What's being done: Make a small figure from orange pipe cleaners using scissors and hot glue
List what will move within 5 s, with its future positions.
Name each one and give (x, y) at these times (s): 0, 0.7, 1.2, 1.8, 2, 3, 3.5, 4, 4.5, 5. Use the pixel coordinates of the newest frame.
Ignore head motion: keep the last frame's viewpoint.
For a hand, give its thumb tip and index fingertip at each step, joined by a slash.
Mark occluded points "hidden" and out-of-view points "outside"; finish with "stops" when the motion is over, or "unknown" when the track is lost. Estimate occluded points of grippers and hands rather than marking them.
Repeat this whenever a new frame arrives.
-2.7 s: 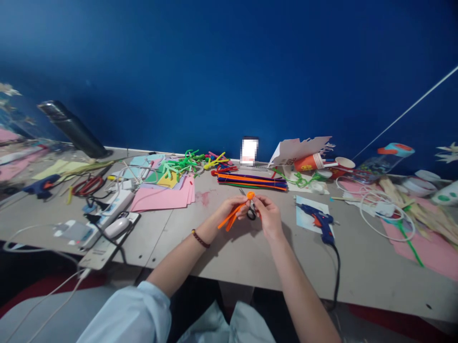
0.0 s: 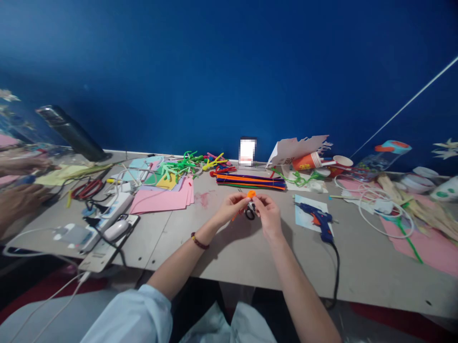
left hand: (251, 198)/(251, 202) (250, 199)/(250, 205) (247, 200)/(246, 208) (247, 199)/(249, 199) (249, 197)/(249, 204) (251, 200)/(252, 200) (248, 198)/(247, 204) (247, 202)/(246, 210) (251, 198)/(253, 201) (248, 197)/(246, 205)

